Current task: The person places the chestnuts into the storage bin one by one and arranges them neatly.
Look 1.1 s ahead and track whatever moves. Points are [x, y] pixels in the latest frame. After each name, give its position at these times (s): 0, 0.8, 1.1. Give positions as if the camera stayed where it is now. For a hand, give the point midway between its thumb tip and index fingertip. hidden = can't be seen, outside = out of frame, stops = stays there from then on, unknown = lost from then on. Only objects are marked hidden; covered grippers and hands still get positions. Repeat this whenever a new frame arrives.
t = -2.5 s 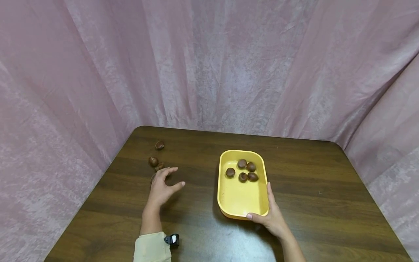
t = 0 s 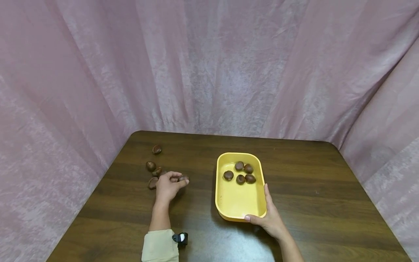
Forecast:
brown chestnut: [183, 180] [221, 166] [236, 169]
left hand: [183, 177] [220, 166] [235, 168]

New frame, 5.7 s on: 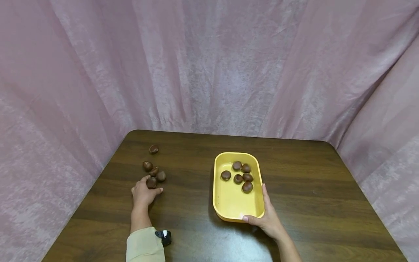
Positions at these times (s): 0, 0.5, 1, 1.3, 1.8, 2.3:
brown chestnut: [151, 183] [152, 188] [164, 186] [173, 182] [192, 178] [212, 175]
left hand: [153, 182] [154, 187] [165, 185] [175, 181] [194, 178] [213, 175]

